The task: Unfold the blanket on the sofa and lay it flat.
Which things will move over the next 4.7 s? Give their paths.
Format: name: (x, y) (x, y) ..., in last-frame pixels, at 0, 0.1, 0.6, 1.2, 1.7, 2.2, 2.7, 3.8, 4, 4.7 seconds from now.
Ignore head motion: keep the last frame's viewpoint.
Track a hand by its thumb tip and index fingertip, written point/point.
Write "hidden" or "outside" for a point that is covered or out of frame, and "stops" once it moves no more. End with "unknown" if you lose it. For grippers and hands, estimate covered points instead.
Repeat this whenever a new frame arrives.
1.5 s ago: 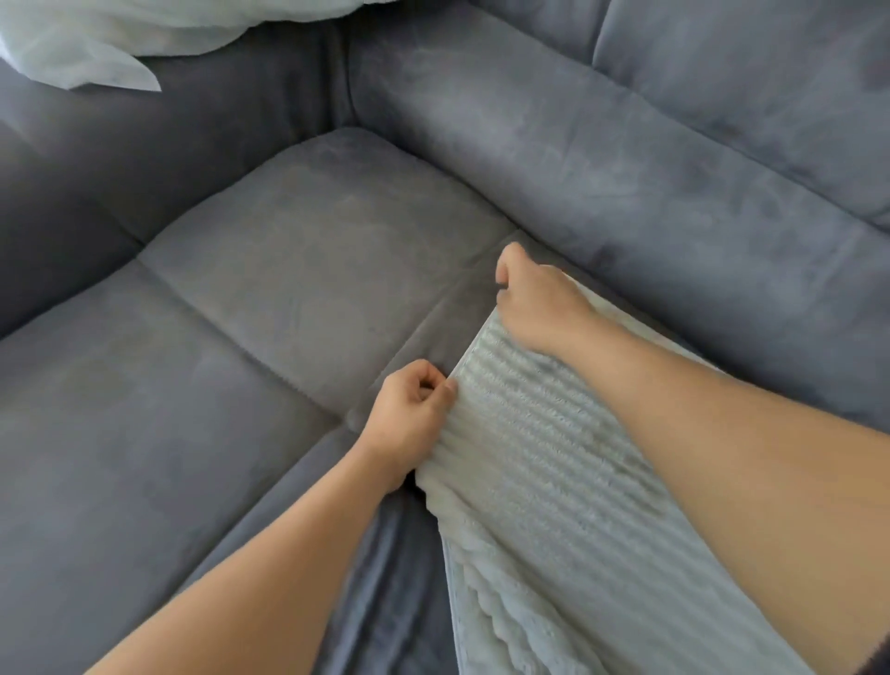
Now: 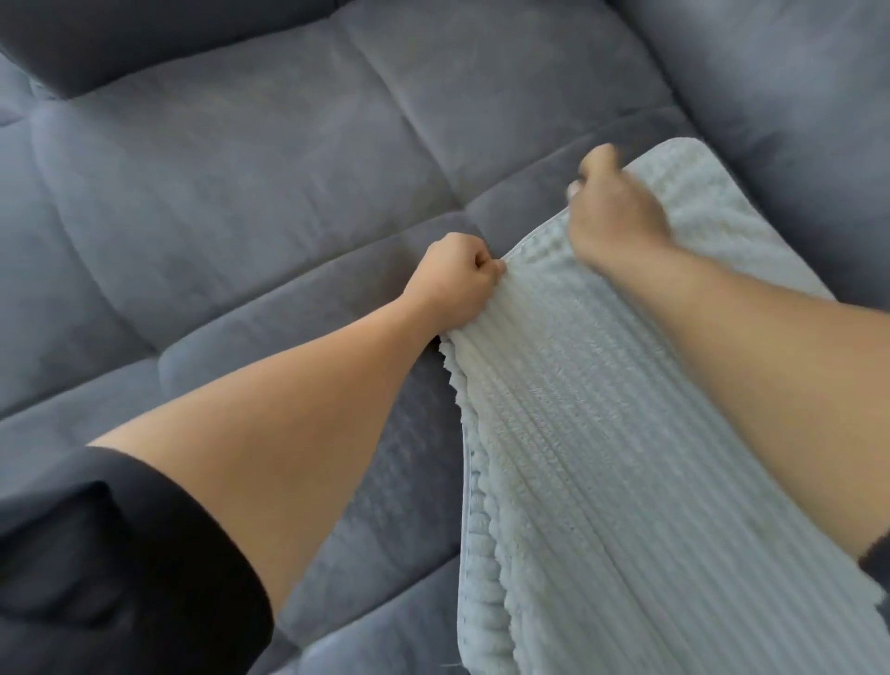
light grey ribbed blanket: (654, 515) (665, 521) (634, 548) (652, 590) (619, 609) (569, 662) outside (621, 623) (620, 539) (709, 461)
left hand: (494, 261)/(476, 280) (500, 259)/(479, 277) (432, 299)/(423, 321) (384, 411)/(374, 428) (330, 369)/(308, 385) (307, 407)/(281, 438) (225, 457)/(193, 476) (407, 332)/(379, 327) (440, 303)/(403, 311) (469, 272)/(462, 288)
right hand: (581, 183)/(591, 181) (526, 249)/(540, 223) (521, 235)/(545, 209) (520, 250)/(546, 209) (518, 284)/(524, 227) (398, 338)/(403, 334) (400, 336)/(403, 334) (711, 171)/(690, 157) (697, 166)/(674, 166) (717, 116)/(705, 116)

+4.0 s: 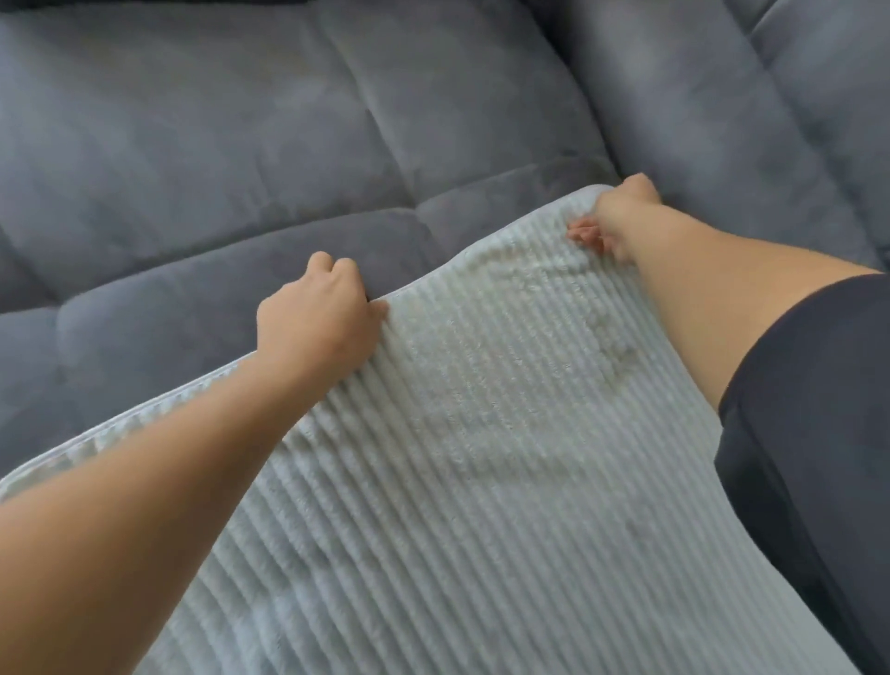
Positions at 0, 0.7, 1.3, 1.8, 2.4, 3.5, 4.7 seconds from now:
light grey ribbed blanket: (521, 529) (603, 463) (550, 492) (591, 591) outside outside outside
left hand: (381, 292)/(344, 295) (413, 268)/(405, 282) (354, 307)/(310, 322) (111, 478)/(69, 510) (102, 466)/(81, 483) (289, 530)/(361, 472) outside
right hand: (619, 208)/(602, 205) (640, 170)/(631, 169) (574, 225)/(595, 216) (426, 591)/(423, 581) outside outside outside

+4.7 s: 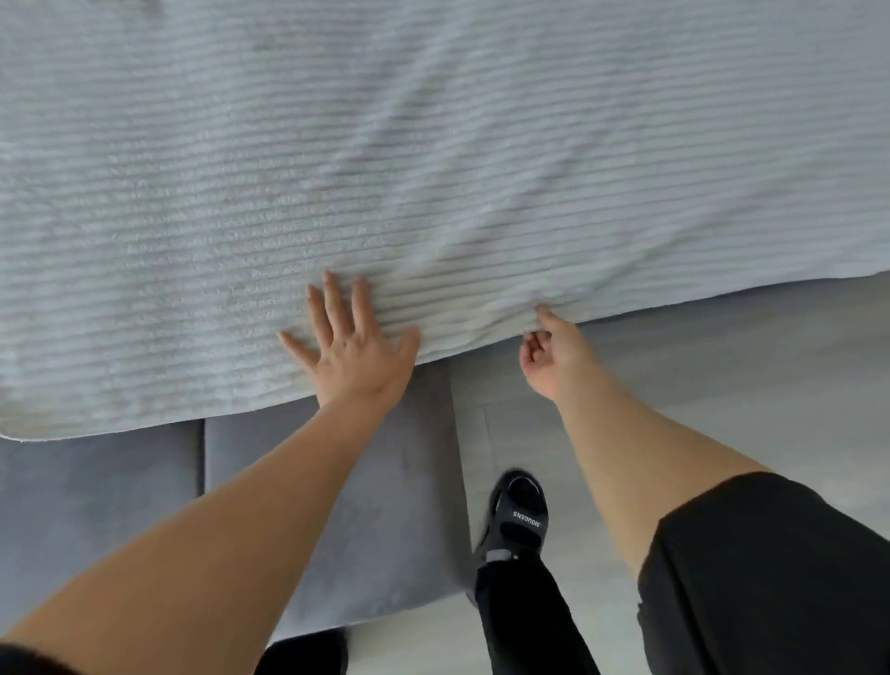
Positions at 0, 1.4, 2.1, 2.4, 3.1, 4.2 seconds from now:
light grey ribbed blanket: (501, 146) (635, 98) (789, 68) (805, 68) (726, 31) (578, 33)
left hand: (411, 326)/(355, 278) (722, 281)/(698, 183) outside (876, 252)/outside (845, 189)/(803, 146) outside
right hand: (528, 305)/(529, 314) (796, 278)/(794, 280) outside outside outside outside

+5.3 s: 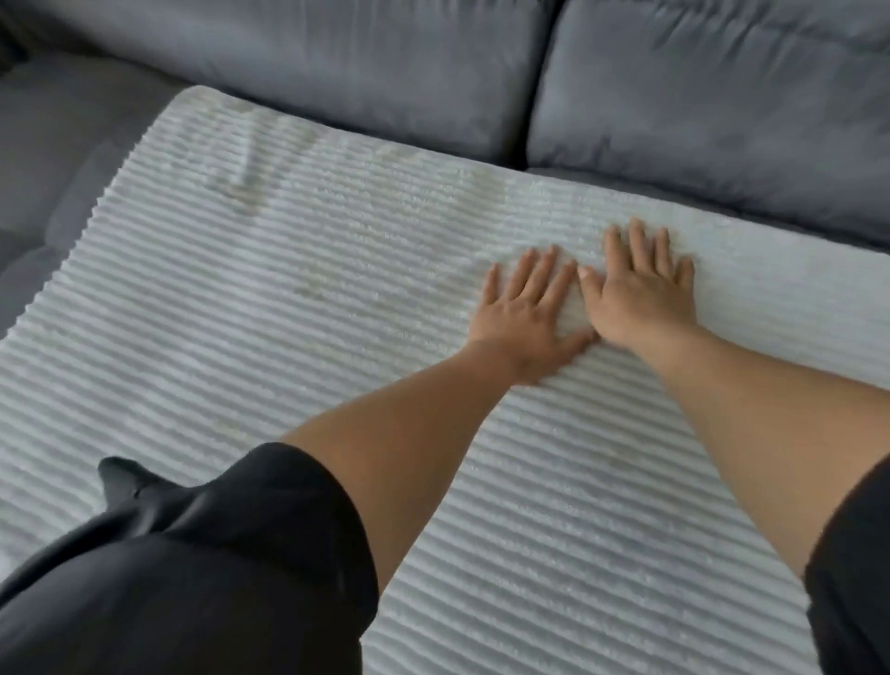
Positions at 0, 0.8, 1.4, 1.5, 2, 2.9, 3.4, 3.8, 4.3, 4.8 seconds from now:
light grey ribbed blanket: (556, 431) (492, 401) (451, 378) (447, 375) (429, 369) (443, 409) (462, 416) (492, 418) (487, 434) (487, 434)
left hand: (596, 325)/(570, 258) (400, 192)/(404, 163) (299, 156)/(307, 127) (277, 143)/(286, 115) (185, 102)/(170, 84) (254, 279)/(263, 231) (9, 424)/outside (215, 554)/(212, 482) outside outside/(120, 661)
right hand: (588, 264)/(613, 228) (429, 194)/(479, 174) (330, 176)/(369, 146) (331, 176)/(369, 145) (341, 184)/(374, 153) (317, 231)/(342, 192) (427, 379)/(464, 341) (312, 570)/(372, 508) outside outside

